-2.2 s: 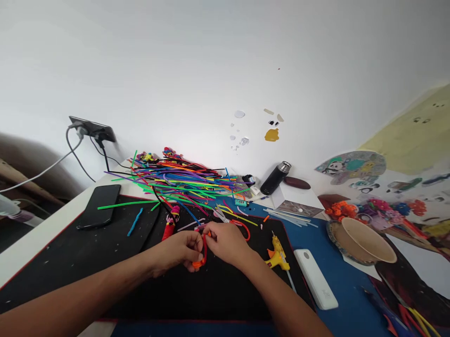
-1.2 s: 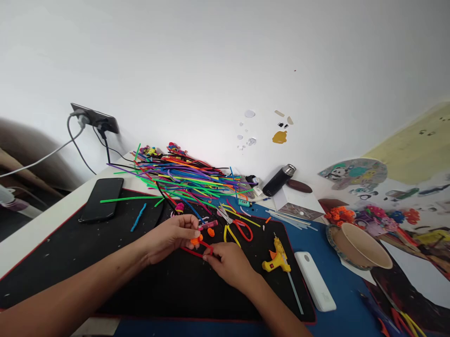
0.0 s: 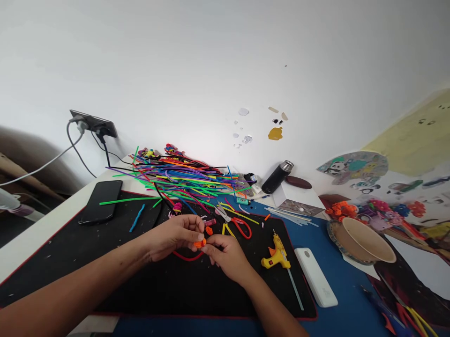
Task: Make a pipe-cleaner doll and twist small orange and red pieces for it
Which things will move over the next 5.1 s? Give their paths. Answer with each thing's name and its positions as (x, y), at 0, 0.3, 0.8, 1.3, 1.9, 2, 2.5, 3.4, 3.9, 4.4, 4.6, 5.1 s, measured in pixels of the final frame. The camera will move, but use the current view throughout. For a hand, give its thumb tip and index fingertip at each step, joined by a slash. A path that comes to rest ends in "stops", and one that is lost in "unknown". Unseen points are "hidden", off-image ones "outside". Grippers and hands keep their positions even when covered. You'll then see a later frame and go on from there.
orange and red pipe-cleaner piece: (199, 245) (198, 259) (198, 259) (197, 263) (195, 249) (195, 246) (198, 234) (201, 247) (201, 244) (203, 243) (204, 242) (204, 245)
left hand: (208, 239)/(202, 233) (207, 258)/(202, 249) (204, 258)/(204, 249) (201, 263)/(202, 253) (200, 248)/(198, 240) (202, 244)/(198, 236) (202, 231)/(196, 225) (206, 245)/(205, 239) (207, 240)/(209, 238) (203, 240)/(203, 238) (203, 241)/(203, 238) (206, 244)/(206, 242)
right hand: (200, 247)/(198, 252) (199, 257)/(201, 260) (202, 257)/(204, 258) (203, 256)/(203, 256) (202, 244)/(204, 246) (202, 242)/(203, 244) (203, 244)/(202, 245) (205, 243)/(202, 252) (201, 249)/(198, 256) (206, 251)/(205, 255) (210, 247)/(207, 250) (207, 250)/(203, 246)

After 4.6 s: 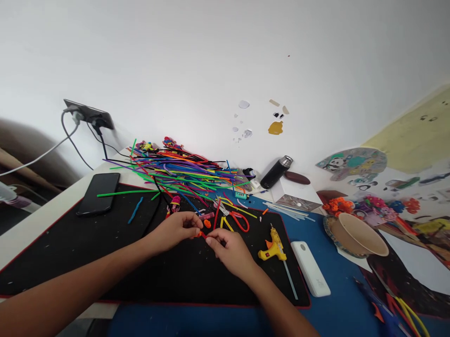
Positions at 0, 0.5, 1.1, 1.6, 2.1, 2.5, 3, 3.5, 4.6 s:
orange and red pipe-cleaner piece: (202, 234) (202, 238) (201, 242) (200, 245) (200, 244) (199, 245) (199, 241) (200, 238) (192, 262)
left hand: (201, 233)/(201, 230) (204, 237)/(204, 234) (207, 240)/(207, 240) (206, 243)/(203, 245) (205, 241)/(204, 242) (207, 242)/(204, 243) (205, 239)/(203, 236) (204, 234)/(203, 232) (198, 262)/(199, 253)
right hand: (208, 240)/(205, 242) (205, 242)/(201, 238) (207, 241)/(203, 246) (205, 245)/(202, 249) (206, 245)/(201, 247) (205, 244)/(201, 247) (206, 245)/(201, 244) (204, 247)/(199, 250) (195, 259)/(197, 264)

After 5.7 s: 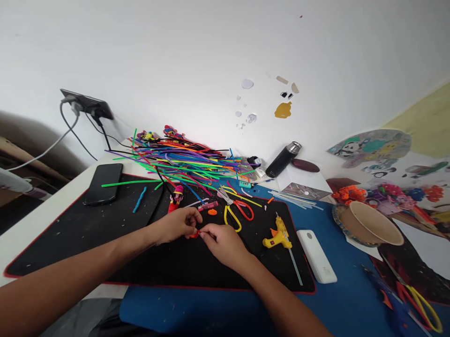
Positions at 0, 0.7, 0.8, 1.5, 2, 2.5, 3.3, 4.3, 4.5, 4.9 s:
orange and red pipe-cleaner piece: (195, 233) (199, 226) (200, 227) (199, 233) (202, 234) (204, 237) (205, 232) stops
left hand: (196, 233)/(201, 224) (203, 222)/(203, 213) (204, 224)/(205, 216) (205, 230)/(208, 224) (204, 230)/(209, 220) (210, 230)/(209, 221) (206, 215)/(206, 217) (203, 229)/(203, 228) (206, 229)/(204, 230) (207, 227)/(200, 231)
right hand: (202, 234)/(197, 235) (201, 234)/(196, 235) (200, 235)/(195, 237) (197, 240)/(194, 245) (203, 232)/(204, 239) (206, 227)/(205, 234) stops

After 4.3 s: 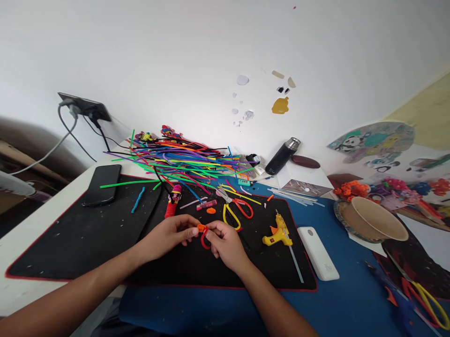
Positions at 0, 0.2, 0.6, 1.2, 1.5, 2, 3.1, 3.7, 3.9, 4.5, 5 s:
orange and red pipe-cleaner piece: (202, 231) (202, 231) (202, 231) (201, 231) (202, 233) (200, 237) (200, 238) (200, 239) stops
left hand: (201, 228)/(201, 226) (203, 228)/(203, 229) (204, 225)/(198, 230) (204, 225)/(197, 231) (205, 229)/(198, 232) (206, 232)/(201, 235) (205, 236)/(200, 238) (204, 237)/(201, 240) (204, 237)/(201, 240) (202, 240)/(199, 242) (206, 244)/(201, 241)
right hand: (204, 231)/(204, 232) (204, 231)/(204, 232) (204, 228)/(204, 231) (204, 229)/(205, 233) (204, 229)/(205, 234) (203, 234)/(205, 238) (204, 235)/(205, 239) (205, 237)/(202, 237) (205, 237)/(201, 237) (205, 239)/(201, 240) (205, 239)/(203, 241)

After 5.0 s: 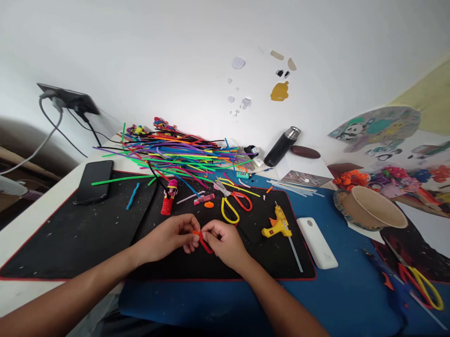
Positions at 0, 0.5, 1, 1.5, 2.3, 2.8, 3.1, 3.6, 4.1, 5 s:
orange and red pipe-cleaner piece: (200, 237) (198, 243) (197, 227) (196, 230) (195, 225) (193, 226) (194, 228) (187, 248) (186, 238) (189, 226)
left hand: (204, 239)/(199, 236) (206, 237)/(203, 239) (203, 222)/(199, 224) (199, 232)/(200, 231) (198, 222)/(195, 224) (196, 220)/(194, 221) (195, 227)/(195, 228) (188, 253)/(186, 255) (189, 240)/(187, 241) (191, 225)/(189, 221)
right hand: (203, 234)/(202, 236) (197, 235)/(195, 237) (194, 239)/(198, 232) (198, 238)/(194, 246) (197, 235)/(193, 235) (194, 234)/(192, 246) (192, 236)/(190, 245) (192, 244)/(188, 248) (191, 238)/(191, 244) (192, 234)/(186, 239)

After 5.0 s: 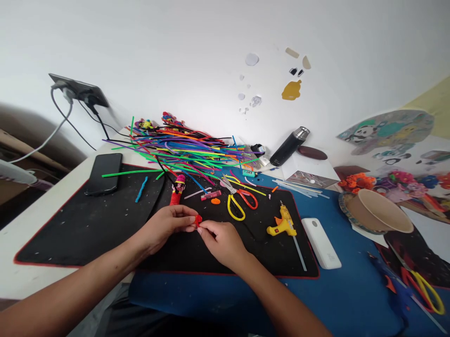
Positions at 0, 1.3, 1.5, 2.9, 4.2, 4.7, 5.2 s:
orange and red pipe-cleaner piece: (198, 221) (196, 235) (193, 242) (195, 221) (198, 231) (201, 228) (204, 207)
left hand: (200, 220)/(197, 216) (199, 235)/(197, 235) (196, 241)/(194, 242) (197, 220)/(191, 220) (202, 229)/(196, 232) (205, 228)/(200, 228) (206, 207)/(203, 208)
right hand: (200, 229)/(194, 233) (196, 237)/(199, 250) (195, 241)/(194, 248) (195, 230)/(195, 237) (195, 231)/(199, 243) (203, 223)/(202, 226) (209, 204)/(207, 208)

